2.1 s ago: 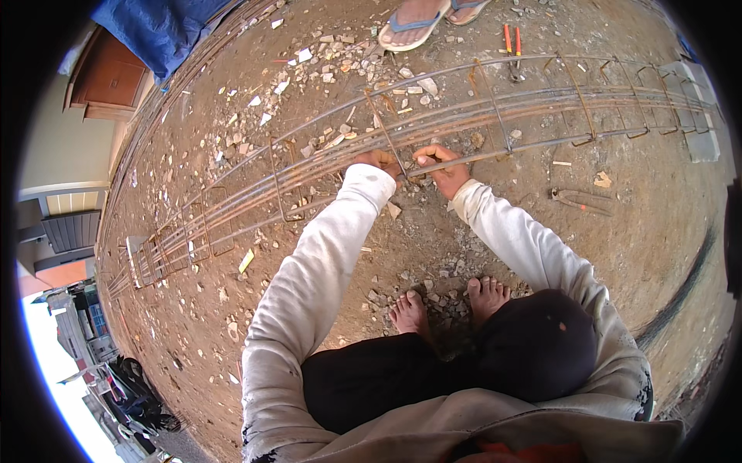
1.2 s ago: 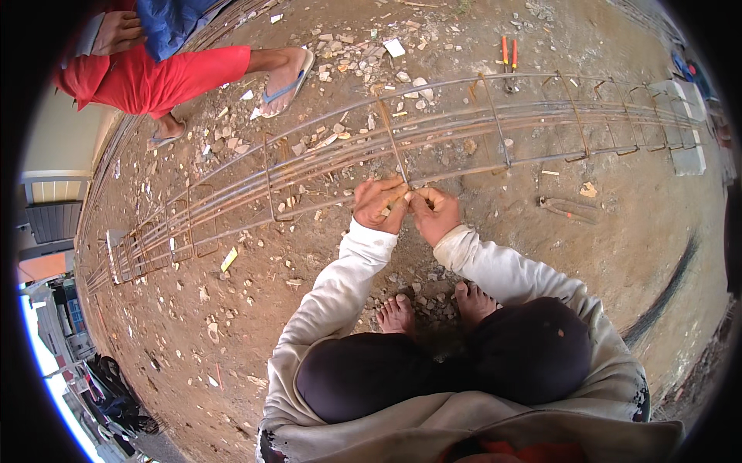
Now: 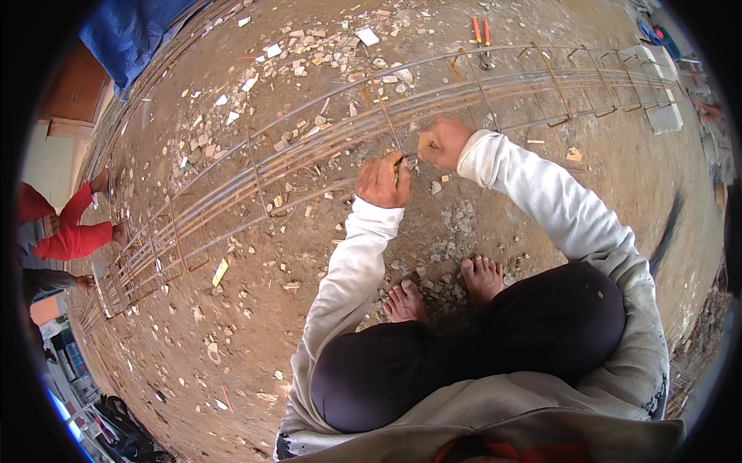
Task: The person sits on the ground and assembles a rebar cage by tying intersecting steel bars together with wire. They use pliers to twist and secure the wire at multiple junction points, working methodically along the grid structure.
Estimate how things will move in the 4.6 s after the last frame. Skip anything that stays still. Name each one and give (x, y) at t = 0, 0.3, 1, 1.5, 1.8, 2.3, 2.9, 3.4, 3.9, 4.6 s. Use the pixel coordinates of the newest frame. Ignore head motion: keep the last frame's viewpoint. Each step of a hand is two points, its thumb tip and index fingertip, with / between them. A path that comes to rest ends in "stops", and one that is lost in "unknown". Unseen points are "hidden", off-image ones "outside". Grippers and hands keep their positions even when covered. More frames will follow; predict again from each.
rusty steel pliers: (562, 174) (562, 174) (550, 181) (530, 191) (514, 199) (481, 215) stops
long rebar cage: (377, 120) (377, 120) (377, 120) (377, 120) (380, 115) (369, 121) (390, 116) (384, 116) (386, 117) (412, 107)
thin tie wire: (408, 155) (414, 167) (398, 162) (398, 162) (394, 143) hidden hidden hidden hidden hidden
left hand: (402, 162)/(399, 156) (402, 164)/(397, 157) (400, 186)/(404, 179) (375, 181)/(374, 173) (368, 157)/(366, 138) (379, 149)/(366, 138) (405, 155)/(395, 153) (309, 174)/(306, 182) (297, 193)/(287, 190) (297, 177)/(290, 189)
right hand: (425, 155)/(428, 153) (419, 190)/(427, 193) (560, 198)/(554, 183) (468, 217)/(465, 191) (400, 147)/(393, 153) (408, 134)/(410, 135) (427, 133)/(428, 128) (414, 130)/(421, 125) (414, 139)/(432, 141) (417, 135)/(431, 136)

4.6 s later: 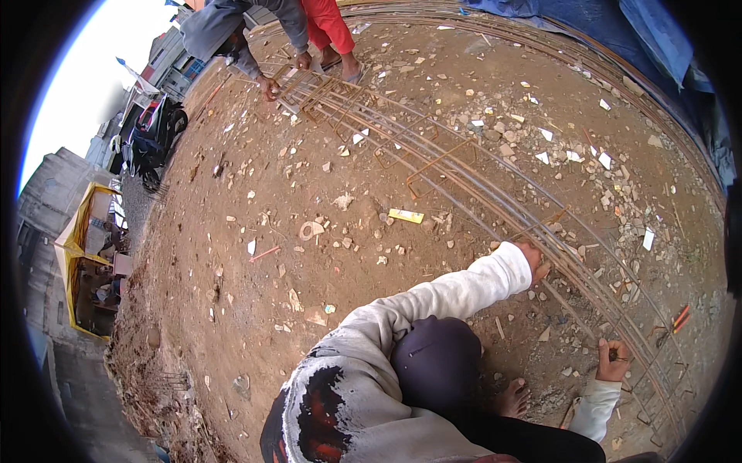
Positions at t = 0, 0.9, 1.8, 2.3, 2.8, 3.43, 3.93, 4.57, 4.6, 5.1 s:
long rebar cage: (614, 315) (594, 307) (610, 319) (621, 330) (570, 242) stops
left hand: (545, 270)/(527, 263) (558, 277)/(547, 267) (463, 194)/(459, 200) (529, 302)/(531, 286) (380, 324)/(375, 313) (451, 347)/(464, 336) (416, 288)/(412, 283) (319, 184)/(322, 191) (312, 177)/(316, 184) (260, 146)/(262, 151)
right hand: (604, 342)/(606, 351) (597, 350)/(602, 348) (601, 348)/(606, 349) (618, 361)/(623, 350) (630, 323)/(631, 312) (584, 290)/(582, 273) (489, 156)/(487, 148) (380, 107)/(383, 105) (367, 101)/(370, 100) (341, 77)/(343, 76)

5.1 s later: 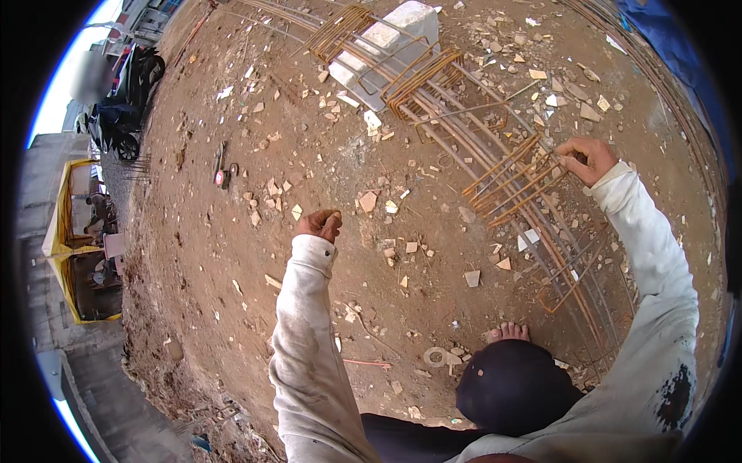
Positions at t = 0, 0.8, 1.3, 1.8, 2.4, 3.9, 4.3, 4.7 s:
long rebar cage: (545, 226) (420, 96) (423, 93) (432, 100) (434, 107) (441, 88) (429, 92) (435, 95)
left hand: (337, 214)/(338, 215) (339, 63)/(337, 70) (343, 62)/(341, 74) (349, 71)/(341, 71) (368, 90)/(366, 59) (366, 87)/(370, 60) (361, 62)/(366, 56) (372, 58)/(375, 52)
right hand: (567, 162)/(564, 154) (388, 62)/(397, 42) (394, 76)/(396, 42) (414, 89)/(419, 82) (395, 79)/(407, 78) (405, 68)/(422, 58) (423, 65)/(416, 30) (421, 67)/(432, 43)

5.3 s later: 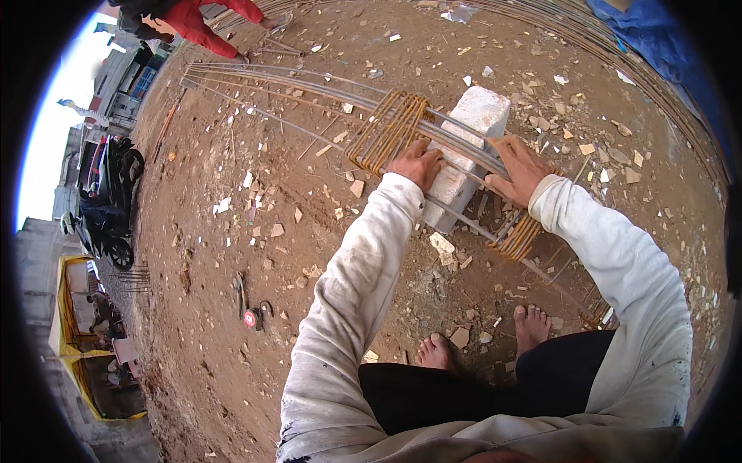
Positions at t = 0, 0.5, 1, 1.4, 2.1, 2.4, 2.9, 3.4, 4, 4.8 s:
long rebar cage: (516, 214) (509, 215) (660, 310) stops
rusty rectangular stirrup: hidden hidden hidden hidden (674, 383) (670, 399) (672, 379) (678, 379) (678, 382) (683, 387)
left hand: (441, 166)/(436, 152) (446, 165)/(444, 148) (510, 164)/(503, 153) (634, 312)/(634, 301) (658, 349)/(660, 339) (663, 366)/(669, 355) (649, 381)/(658, 365) (661, 400)/(662, 386) (660, 410)/(660, 399) (675, 415)/(685, 396)
right hand: (493, 180)/(494, 142) (491, 188)/(495, 180) (626, 86)/(622, 88) unknown

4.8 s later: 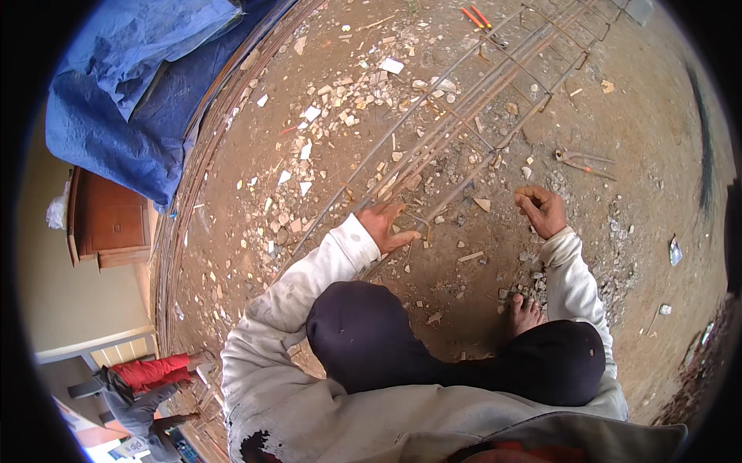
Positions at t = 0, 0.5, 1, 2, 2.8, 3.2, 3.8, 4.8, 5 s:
rusty steel pliers: (583, 163) (583, 163) (583, 163) (575, 168) (549, 174) (602, 183) stops
thin tie wire: hidden hidden hidden hidden (506, 168) (495, 160) (481, 161) (496, 171) (487, 167)
left hand: (415, 241)/(398, 203) (463, 222)/(441, 191) (534, 253)/(540, 241) (443, 227)/(433, 204) (503, 174)/(507, 173) (492, 171)/(481, 165) (472, 164)/(448, 153) (489, 171)/(477, 168) (489, 176)/(476, 168)
right hand: (518, 198)/(517, 199) (504, 195)/(499, 192) (608, 93)/(607, 78) (593, 180)/(590, 162) (557, 199)/(553, 192) (514, 166)/(508, 154) (502, 168)/(492, 160) (508, 185)/(504, 185) (499, 173)/(490, 170)

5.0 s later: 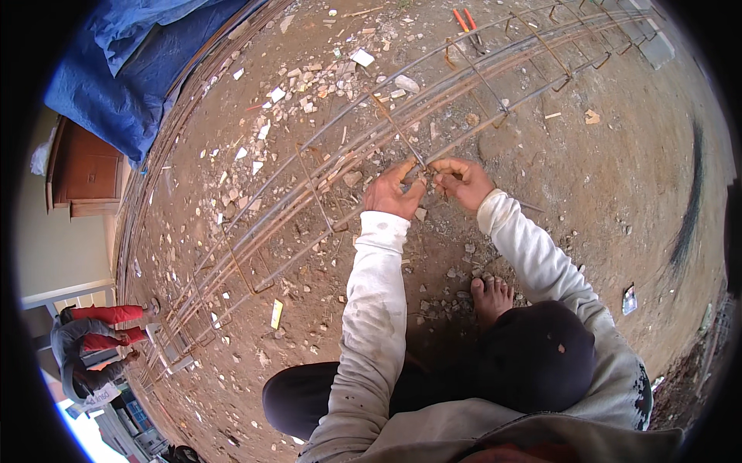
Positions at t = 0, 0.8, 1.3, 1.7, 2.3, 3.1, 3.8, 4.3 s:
rusty steel pliers: (529, 207) (529, 207) (529, 207) (529, 207) (529, 207) (529, 207) (529, 207) (499, 216)
left hand: (422, 179)/(412, 168) (403, 159)/(397, 168) (405, 152)/(411, 154) (401, 143)/(405, 148) (411, 162)/(409, 162) (419, 173)/(411, 148) (429, 174)/(401, 159) (432, 177)/(419, 164)
right hand: (438, 177)/(431, 172) (426, 149)/(429, 151) (431, 179)/(433, 168) (428, 166)/(430, 164) (432, 175)/(436, 178) (426, 155)/(438, 155) (448, 212)/(450, 207) (509, 242)/(513, 224)

